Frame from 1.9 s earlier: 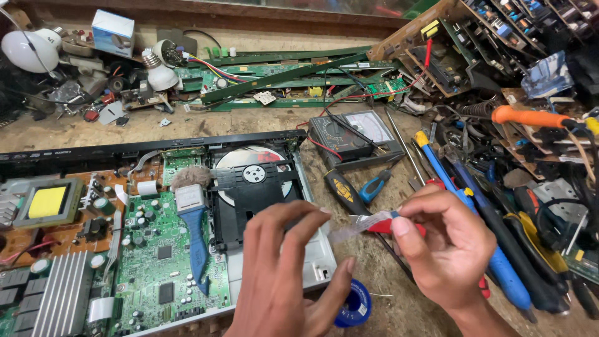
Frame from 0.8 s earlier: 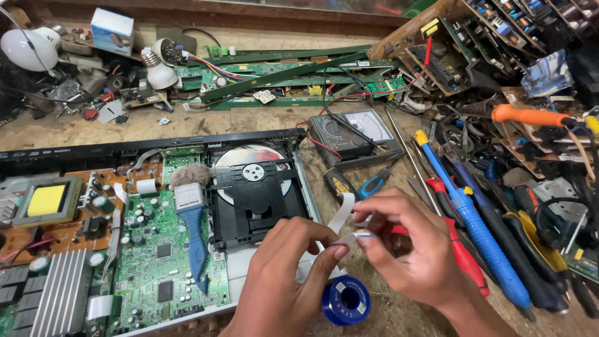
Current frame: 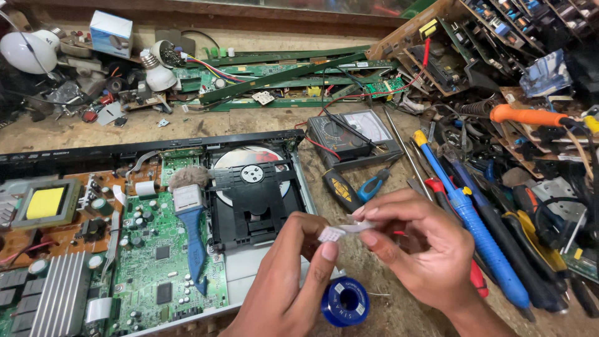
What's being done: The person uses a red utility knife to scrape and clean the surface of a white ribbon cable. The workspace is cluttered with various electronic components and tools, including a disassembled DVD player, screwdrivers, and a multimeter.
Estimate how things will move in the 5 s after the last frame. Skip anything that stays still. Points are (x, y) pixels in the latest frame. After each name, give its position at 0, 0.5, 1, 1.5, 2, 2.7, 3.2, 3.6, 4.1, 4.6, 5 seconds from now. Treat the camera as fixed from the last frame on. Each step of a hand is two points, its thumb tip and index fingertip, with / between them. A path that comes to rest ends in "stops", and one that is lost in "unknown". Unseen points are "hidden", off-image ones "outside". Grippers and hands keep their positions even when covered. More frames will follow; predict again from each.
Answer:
white ribbon cable: (339, 231) (337, 223) (337, 227) (341, 232) (345, 267) (335, 272) (339, 278) (342, 279) (339, 277) (342, 257) (353, 249)
left hand: (329, 245)/(331, 243) (323, 248)/(324, 246) (318, 249)/(325, 246) (331, 249)/(326, 238) (341, 257)/(339, 250) (329, 248)/(331, 217) (333, 251)/(341, 215) (334, 251)/(342, 232) (332, 247)/(338, 234) (352, 263)/(346, 250) (345, 262)/(339, 261)
right hand: (366, 236)/(369, 219) (364, 224)/(376, 218) (368, 242)/(384, 243) (364, 260)/(372, 251) (368, 251)/(379, 246) (379, 239)/(374, 224) (377, 240)/(374, 220) (375, 233)/(381, 228) (399, 219)/(386, 201) (363, 242)/(354, 237) (363, 230)/(363, 232)

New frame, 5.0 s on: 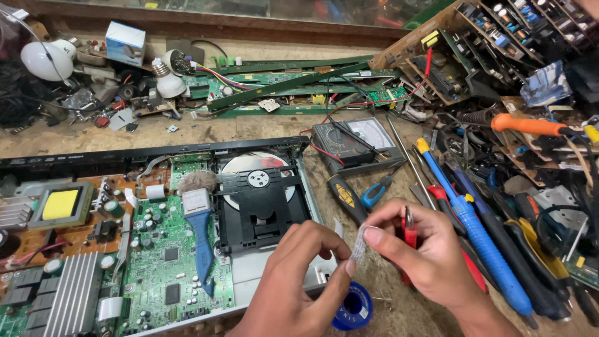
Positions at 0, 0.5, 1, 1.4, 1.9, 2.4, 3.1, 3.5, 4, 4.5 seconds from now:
white ribbon cable: (357, 252) (350, 253) (345, 250) (356, 262) (349, 248) (343, 243) (337, 237) (326, 241) (330, 235) (314, 231)
red utility knife: (410, 240) (397, 245) (394, 257) (408, 247) (393, 257) (388, 252) (387, 248) (389, 249) (391, 247) (397, 239)
left hand: (349, 263)/(344, 263) (354, 265)/(347, 234) (341, 252)/(340, 250) (355, 266)/(360, 249) (356, 263)/(351, 232) (345, 251)/(345, 230) (339, 246)/(343, 222) (315, 227)/(313, 211) (346, 252)/(314, 202) (313, 229)/(283, 199)
right hand: (367, 233)/(367, 236) (356, 248)/(362, 253) (350, 259)/(355, 249) (365, 249)/(368, 256) (375, 271)/(349, 232) (365, 255)/(343, 237) (366, 246)/(342, 222) (355, 263)/(341, 230) (350, 253)/(355, 254) (357, 239)/(361, 243)

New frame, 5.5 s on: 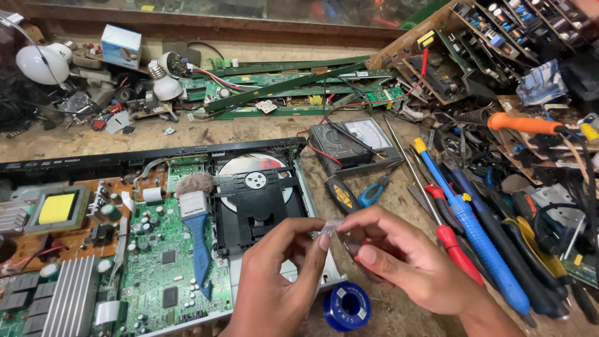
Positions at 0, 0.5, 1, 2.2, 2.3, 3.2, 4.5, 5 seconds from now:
red utility knife: (373, 262) (369, 265) (368, 263) (386, 260) (386, 259) (379, 270) (396, 258) (404, 250)
right hand: (360, 254)/(339, 236) (361, 257)/(336, 228) (356, 257)/(332, 230) (374, 240)/(344, 218) (374, 239)/(345, 216) (366, 250)/(331, 218) (379, 231)/(345, 206) (394, 223)/(354, 195)

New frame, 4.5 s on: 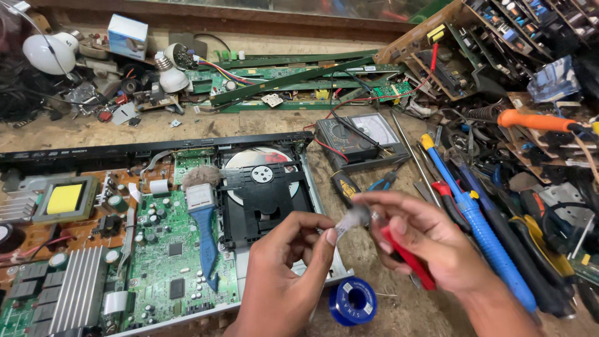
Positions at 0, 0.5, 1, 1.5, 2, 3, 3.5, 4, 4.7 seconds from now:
red utility knife: (405, 254) (415, 246) (408, 263) (401, 270) (399, 275) (416, 239) (410, 251) (401, 268) (413, 245)
right hand: (389, 226)/(354, 201) (405, 218)/(363, 190) (391, 239)/(347, 204) (383, 248)/(342, 215) (377, 253)/(334, 221) (409, 208)/(369, 183) (400, 224)/(361, 191) (385, 244)/(345, 201) (405, 216)/(367, 185)

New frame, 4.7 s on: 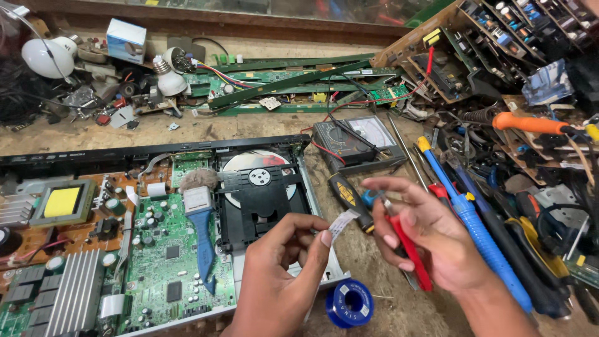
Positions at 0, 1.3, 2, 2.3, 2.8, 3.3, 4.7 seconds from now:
red utility knife: (408, 247) (403, 254) (387, 265) (396, 257) (421, 232) (400, 255) (386, 268)
left hand: (327, 237)/(331, 235) (328, 236)/(332, 234) (329, 234)/(332, 230) (338, 242)/(341, 241) (328, 235)/(332, 240) (331, 238)/(334, 240) (334, 241)/(339, 241)
right hand: (400, 219)/(363, 188) (391, 228)/(354, 194) (369, 237)/(344, 213) (381, 230)/(355, 200) (421, 196)/(387, 174) (385, 231)/(360, 207) (366, 244)/(331, 216)

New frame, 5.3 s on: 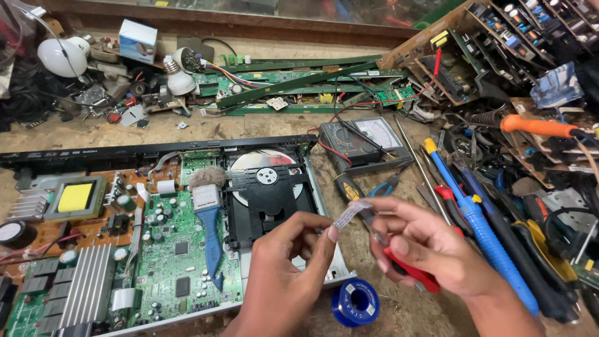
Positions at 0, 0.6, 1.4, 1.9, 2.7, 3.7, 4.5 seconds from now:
white ribbon cable: (343, 219) (344, 217) (348, 223) (335, 219) (321, 235) (364, 250) (342, 226)
red utility knife: (406, 265) (405, 266) (405, 247) (389, 242) (396, 234) (412, 234) (393, 253)
left hand: (335, 232)/(337, 236) (336, 231)/(337, 236) (337, 235)/(339, 242) (331, 231)/(332, 233) (338, 234)/(319, 227) (356, 263)/(352, 262) (335, 238)/(332, 246)
right hand: (396, 246)/(358, 209) (391, 244)/(361, 209) (394, 214)/(364, 197) (360, 253)/(351, 231) (364, 232)/(361, 233) (374, 225)/(369, 218) (377, 227)/(353, 200)

